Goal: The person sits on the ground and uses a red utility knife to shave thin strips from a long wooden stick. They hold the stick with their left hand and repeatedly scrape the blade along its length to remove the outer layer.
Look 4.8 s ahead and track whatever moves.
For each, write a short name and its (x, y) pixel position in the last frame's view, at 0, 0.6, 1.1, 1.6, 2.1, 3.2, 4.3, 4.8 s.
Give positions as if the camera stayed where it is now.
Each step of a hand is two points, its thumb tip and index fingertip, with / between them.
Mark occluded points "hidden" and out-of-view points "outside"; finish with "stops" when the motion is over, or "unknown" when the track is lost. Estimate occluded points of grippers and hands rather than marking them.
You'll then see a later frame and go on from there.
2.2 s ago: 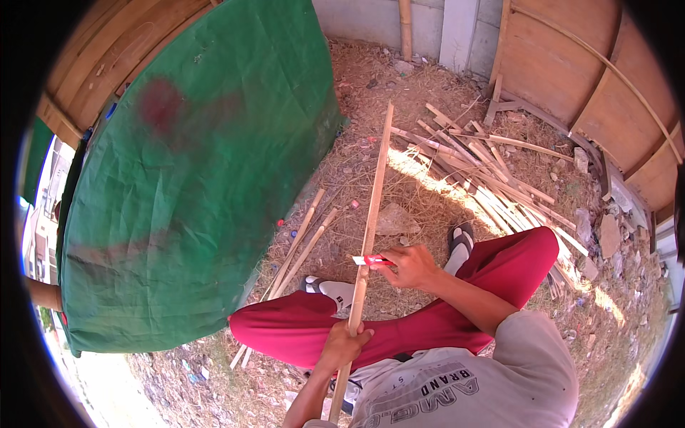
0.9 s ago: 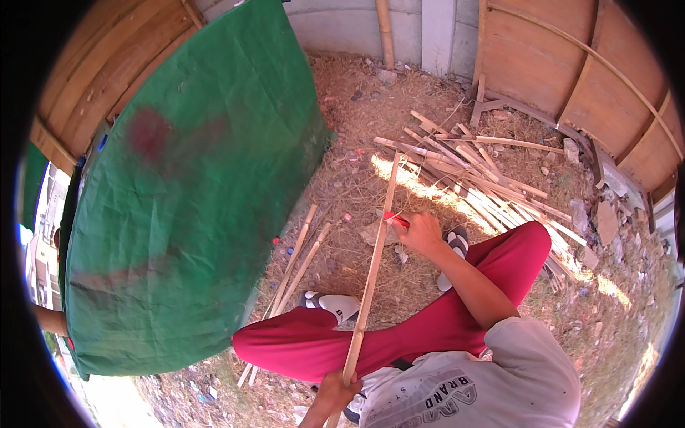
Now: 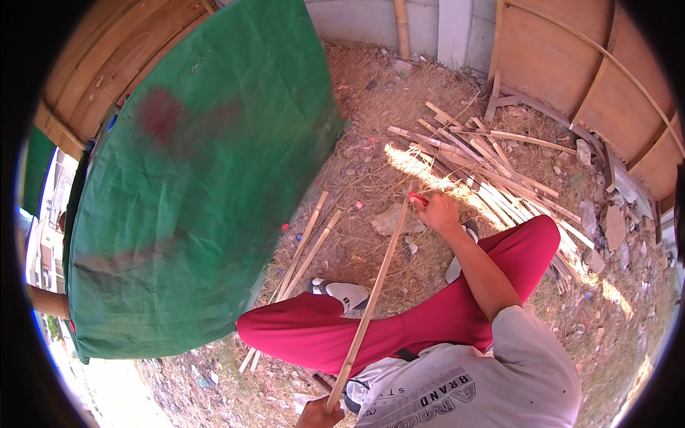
long bamboo stick: (364, 324) (336, 339) (343, 290) (366, 253) (381, 253) (373, 252) (366, 251) (367, 267)
red utility knife: (421, 200) (440, 195) (419, 212) (399, 227) (405, 223) (405, 228) (387, 248) (386, 236)
left hand: (342, 409)/(340, 403) (319, 422)/(319, 422) (349, 376)/(341, 375) (378, 337)/(366, 336) (390, 323)/(381, 318) (374, 312)/(364, 321) (375, 316)/(363, 320) (366, 339)/(360, 338)
right hand: (414, 201)/(425, 203) (430, 195)/(443, 205) (414, 212)/(426, 219) (383, 233)/(383, 241) (387, 232)/(388, 235) (395, 229)/(394, 239) (382, 255)/(386, 247) (384, 242)/(389, 235)

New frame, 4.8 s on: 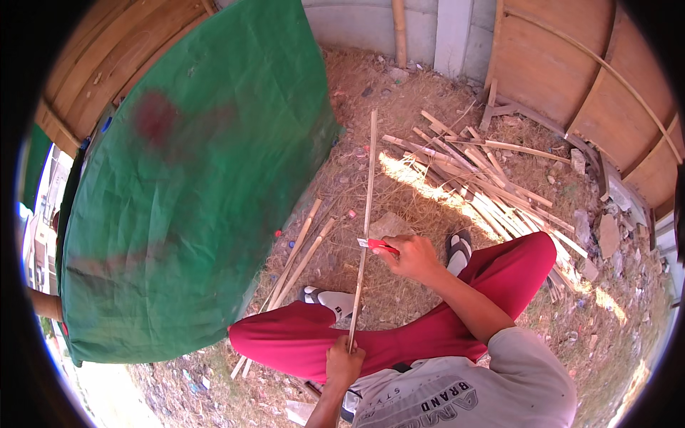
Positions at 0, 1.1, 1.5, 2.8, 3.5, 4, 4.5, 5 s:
long bamboo stick: (360, 276) (365, 317) (352, 284) (356, 271) (368, 294) (366, 328) (334, 315) (360, 267)
red utility knife: (380, 246) (432, 193) (418, 203) (372, 270) (399, 225) (423, 202) (422, 204) (394, 231)
left hand: (359, 348)/(353, 347) (316, 411)/(320, 402) (330, 378)/(325, 376) (359, 340)/(354, 341) (355, 379)/(349, 378) (331, 418)/(327, 415) (315, 406)/(313, 404) (347, 355)/(340, 353)
right hand: (378, 252)/(383, 245) (426, 193)/(433, 199) (413, 203)/(418, 216) (369, 278)/(376, 269) (395, 227)/(400, 223) (420, 204)/(426, 205) (418, 207)/(431, 192) (390, 237)/(392, 235)

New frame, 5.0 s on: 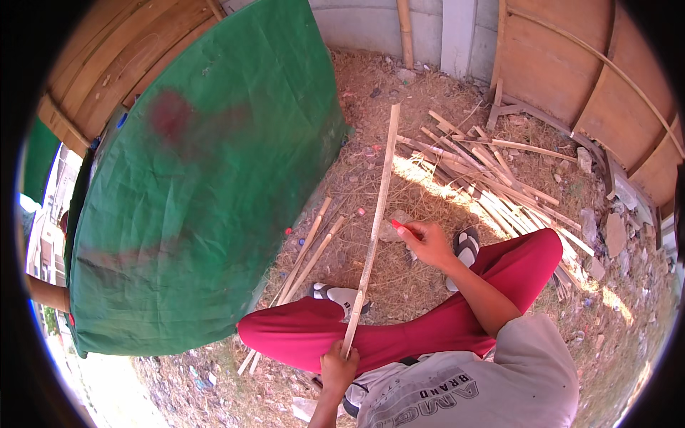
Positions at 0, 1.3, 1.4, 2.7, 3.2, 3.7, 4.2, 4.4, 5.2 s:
long bamboo stick: (369, 262) (366, 257) (366, 257) (379, 281) (375, 264) (371, 284) (367, 304) (370, 318) (336, 320)
red utility knife: (402, 227) (383, 260) (383, 260) (408, 219) (399, 236) (409, 214) (409, 218) (423, 207) (428, 205)
left hand: (354, 350)/(348, 348) (365, 330)/(359, 328) (365, 330)/(360, 328) (367, 357)/(361, 356) (364, 349)/(358, 348) (353, 368)/(346, 367) (343, 386)/(341, 383) (338, 401)/(336, 392) (314, 411)/(311, 407)
right hand: (399, 232)/(400, 231) (379, 267)/(384, 260) (378, 267)/(384, 259) (403, 221)/(409, 221) (393, 241)/(398, 235) (405, 217)/(408, 213) (404, 221)/(410, 217) (418, 210)/(426, 208) (424, 207)/(434, 208)

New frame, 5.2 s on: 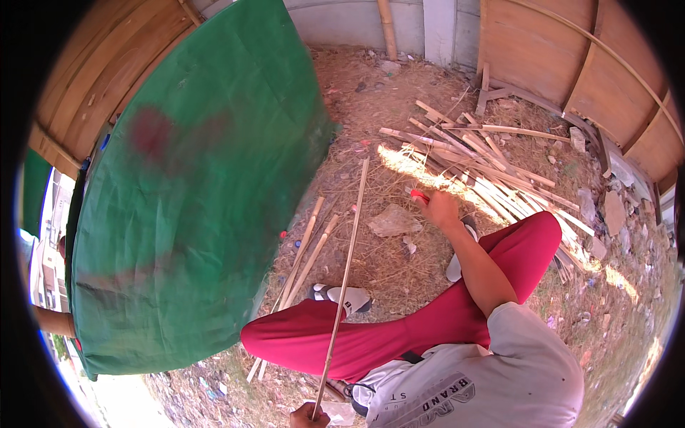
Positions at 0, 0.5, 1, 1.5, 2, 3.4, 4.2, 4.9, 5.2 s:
long bamboo stick: (337, 321) (360, 257) (351, 261) (372, 253) (367, 250) (353, 245) (374, 255) (376, 249) (377, 248)
red utility knife: (421, 197) (407, 198) (411, 197) (415, 201) (424, 194) (390, 236) (399, 224) (402, 228) (407, 222)
left hand: (323, 414)/(320, 410) (359, 349)/(354, 350) (358, 350)/(354, 353) (363, 342)/(356, 340) (331, 335)/(326, 328) (326, 330)/(319, 326) (345, 335)/(335, 326) (352, 342)/(333, 333) (340, 336)/(324, 332)
right hand: (416, 199)/(427, 200) (407, 206)/(407, 190) (413, 202)/(409, 183) (417, 204)/(420, 179) (410, 199)/(416, 191) (381, 242)/(386, 235) (377, 228)/(384, 231) (385, 233)/(374, 218) (390, 232)/(375, 214)

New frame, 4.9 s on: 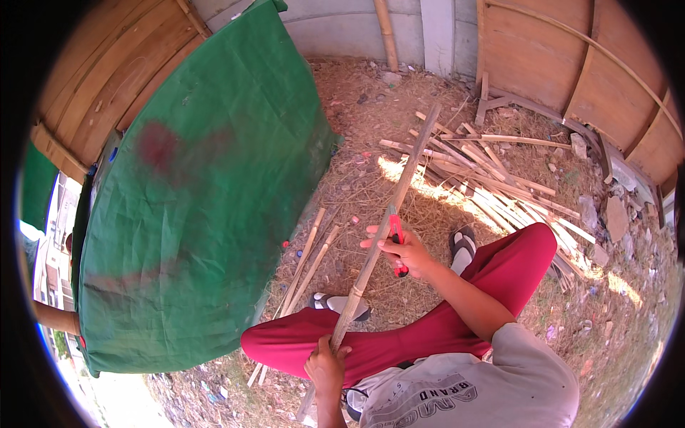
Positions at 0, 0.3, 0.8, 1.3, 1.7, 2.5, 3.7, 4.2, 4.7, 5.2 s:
long bamboo stick: (371, 260) (372, 259) (372, 260) (354, 268) (352, 266) (348, 279) (355, 302) (363, 326) (342, 343) (351, 298)
red utility knife: (397, 240) (401, 234) (403, 232) (367, 259) (363, 278) (359, 277) (376, 247) (409, 212) (436, 194) (420, 212)
left hand: (348, 349)/(329, 340) (336, 342)/(320, 339) (346, 338)/(334, 328) (363, 348)/(358, 354) (357, 341)/(348, 347) (351, 350)/(339, 356) (350, 373)/(340, 380) (345, 401)/(337, 405) (319, 426)/(314, 415) (344, 386)/(339, 389)
right hand: (380, 244)/(370, 230) (384, 244)/(371, 226) (385, 238)/(375, 221) (373, 268)/(373, 257) (362, 285)/(367, 274) (361, 283)/(366, 273) (375, 253)/(381, 245) (404, 215)/(411, 213) (430, 198)/(440, 203) (418, 215)/(428, 211)

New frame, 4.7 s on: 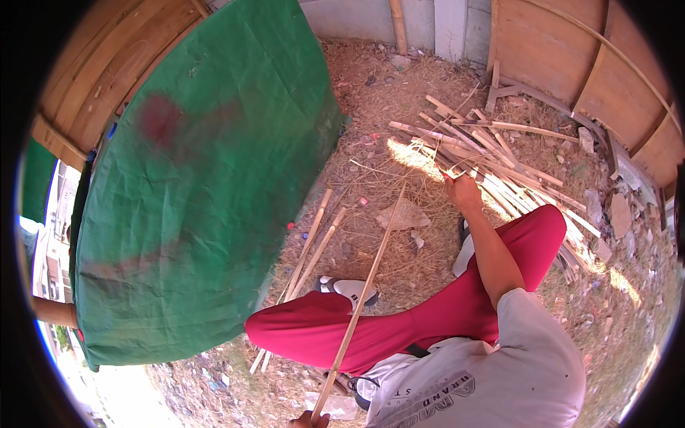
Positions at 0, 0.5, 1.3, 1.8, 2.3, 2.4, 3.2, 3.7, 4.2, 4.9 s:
long bamboo stick: (350, 330) (361, 282) (312, 290) (336, 277) (349, 268) (350, 269) (360, 267) (374, 261) (370, 262) (400, 217)
red utility knife: (447, 178) (432, 196) (443, 189) (410, 204) (396, 219) (390, 222) (382, 238) (392, 247) (387, 250) (424, 201)
left hand: (326, 416)/(321, 404) (354, 374)/(348, 378) (334, 371)/(331, 377) (359, 359)/(348, 357) (365, 345)/(351, 331) (364, 345)/(351, 330) (373, 329)/(363, 319) (386, 322)/(377, 324) (380, 323)/(369, 329) (374, 354)/(359, 362)
right hand: (442, 181)/(451, 187) (430, 198)/(439, 195) (444, 196)/(451, 176) (409, 207)/(410, 200) (393, 220)/(390, 220) (390, 223)/(388, 223) (382, 243)/(381, 236) (389, 252)/(395, 248) (384, 256)/(390, 247) (420, 205)/(429, 208)

